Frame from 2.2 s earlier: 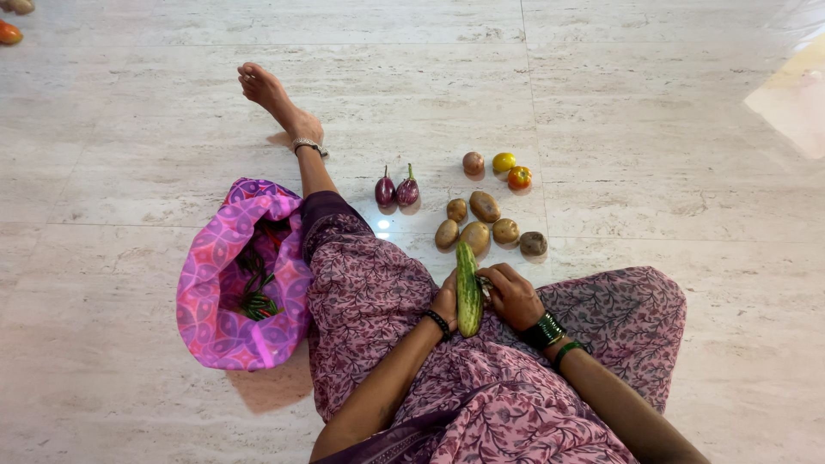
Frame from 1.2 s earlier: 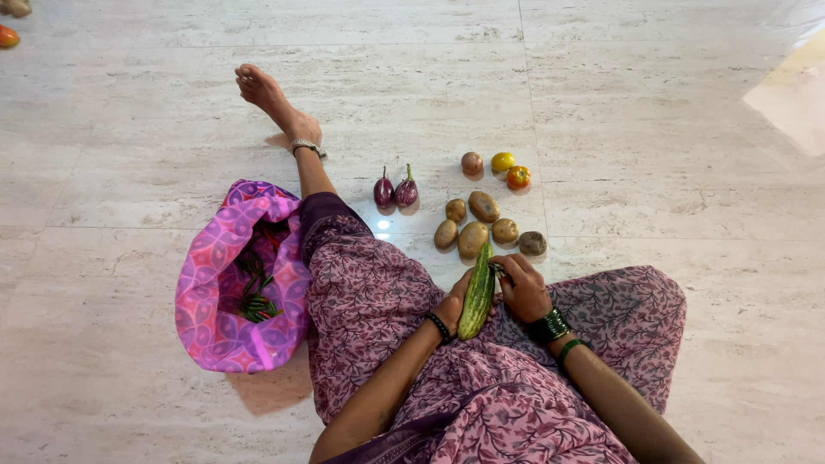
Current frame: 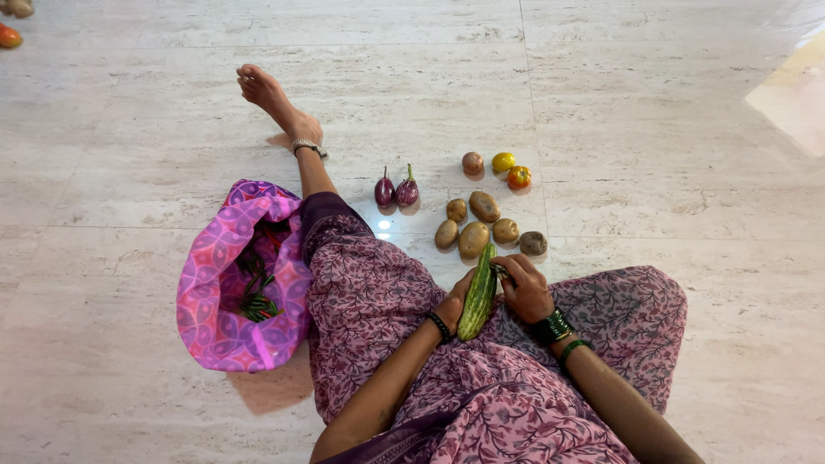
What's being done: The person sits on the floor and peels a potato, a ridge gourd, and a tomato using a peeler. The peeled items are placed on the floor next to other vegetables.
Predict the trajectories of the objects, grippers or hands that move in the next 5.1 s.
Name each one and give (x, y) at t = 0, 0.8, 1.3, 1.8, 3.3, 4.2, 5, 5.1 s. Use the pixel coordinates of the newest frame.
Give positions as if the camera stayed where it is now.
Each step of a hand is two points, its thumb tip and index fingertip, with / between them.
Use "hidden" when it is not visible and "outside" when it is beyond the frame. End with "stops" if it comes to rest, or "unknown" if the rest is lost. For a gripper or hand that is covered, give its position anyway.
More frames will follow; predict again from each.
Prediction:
long green ridge gourd: (478, 294) (461, 281) (477, 292) (466, 281) (441, 177) (447, 176) (443, 168) (443, 168)
small dark peeler: (499, 275) (476, 298) (498, 275) (478, 298) (513, 275) (513, 277) (505, 275) (503, 276)
left hand: (481, 279)/(492, 266) (454, 265)/(468, 259) (474, 275)/(489, 267) (458, 263)/(473, 255) (436, 184)/(451, 159) (448, 194)/(454, 167) (259, 278)/(265, 252) (256, 294)/(263, 271)
right hand: (504, 274)/(495, 257) (483, 301)/(470, 283) (502, 277)/(492, 259) (489, 296)/(471, 280) (505, 275)/(503, 266) (503, 274)/(501, 266) (496, 272)/(494, 263) (494, 273)/(492, 265)

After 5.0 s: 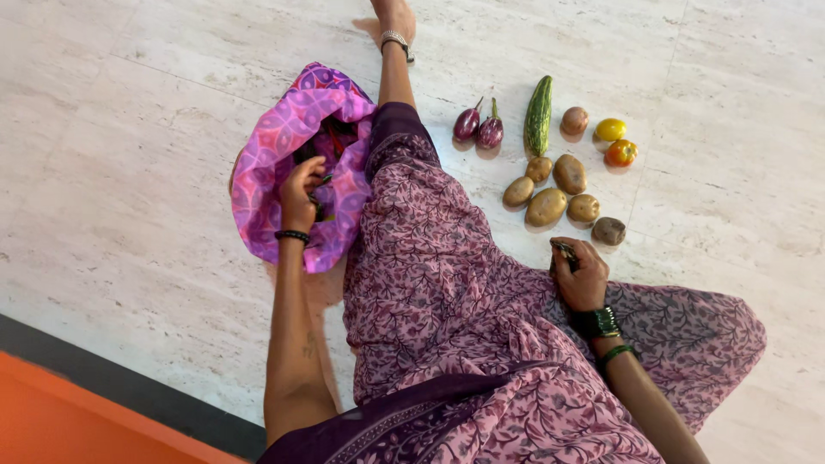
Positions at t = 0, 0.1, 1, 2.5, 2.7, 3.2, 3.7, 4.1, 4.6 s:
yellow-orange tomato: hidden hidden hidden (521, 237) (525, 251) (509, 242) (512, 246) (516, 254) (513, 253)
small dark peeler: (566, 255) (563, 255) (558, 257) (567, 253) (560, 255) (527, 263) (538, 257) stops
left hand: (309, 183)/(321, 158) (301, 198)/(313, 178) (336, 232)/(343, 222) (512, 230)/(528, 217) (519, 236)/(537, 233) (504, 222)/(520, 222) (506, 226)/(522, 224) (513, 232)/(529, 232) (512, 233)/(527, 234)
right hand: (557, 249)/(558, 240) (553, 250)/(554, 241) (548, 252)/(549, 242) (560, 245)/(563, 236) (557, 249)/(557, 237) (529, 269)/(522, 250) (543, 261)/(537, 240) (546, 257)/(541, 237) (539, 262)/(537, 239)

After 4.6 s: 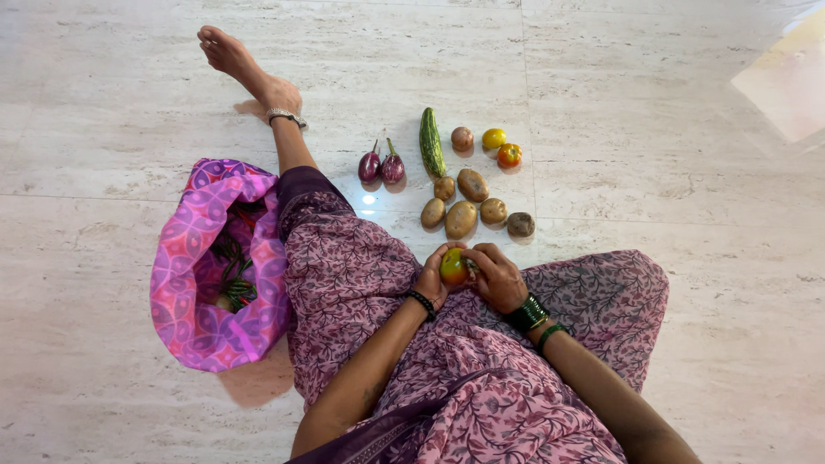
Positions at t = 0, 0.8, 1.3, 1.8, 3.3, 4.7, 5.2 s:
small dark peeler: (470, 268) (455, 277) (459, 277) (462, 272) stops
right hand: (474, 269)/(465, 249) (464, 279)/(448, 263) (469, 280)/(452, 259) (469, 279)/(457, 258) stops

